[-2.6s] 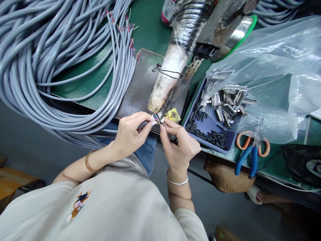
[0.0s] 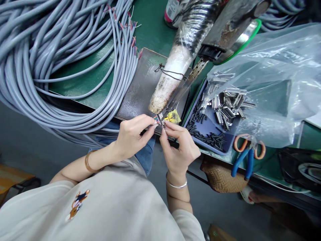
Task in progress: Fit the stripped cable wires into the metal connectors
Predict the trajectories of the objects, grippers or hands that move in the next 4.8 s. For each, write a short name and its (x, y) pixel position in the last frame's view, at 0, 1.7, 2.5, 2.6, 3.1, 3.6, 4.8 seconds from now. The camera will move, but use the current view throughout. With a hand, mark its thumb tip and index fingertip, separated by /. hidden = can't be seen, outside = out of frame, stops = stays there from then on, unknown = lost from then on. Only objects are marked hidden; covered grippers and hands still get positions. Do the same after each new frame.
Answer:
grey cable with metal connector: (159, 120) (151, 150) hidden hidden hidden hidden hidden
bundle of grey cables with stripped ends: (114, 100) (114, 100) (96, 116) (99, 115) (101, 111) (105, 112) (105, 112)
grey cable with stripped coloured wires: hidden hidden hidden hidden hidden (151, 153) (146, 133)
thin solder wire: hidden hidden hidden hidden (202, 127) (203, 150) (157, 134)
left hand: (154, 124)/(156, 128) (141, 161)/(141, 160) (72, 135)/(79, 122) (72, 136)/(79, 125) (129, 102)/(129, 99) (150, 160)/(148, 153) (153, 140)/(145, 138)

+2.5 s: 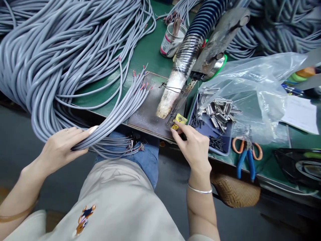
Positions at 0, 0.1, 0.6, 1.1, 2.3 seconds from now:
bundle of grey cables with stripped ends: (109, 124) (111, 124) (115, 119) (122, 118) (122, 118)
grey cable with stripped coloured wires: hidden hidden hidden (163, 152) (157, 136)
thin solder wire: hidden hidden (203, 128) (206, 145) (165, 138)
left hand: (90, 140)/(97, 128) (89, 142)/(95, 132) (140, 111)/(139, 109) (163, 157)/(160, 152) (164, 140)/(155, 140)
right hand: (175, 128)/(174, 123) (180, 129)/(179, 124) (206, 142)/(203, 136) (225, 164)/(212, 151) (168, 139)/(165, 139)

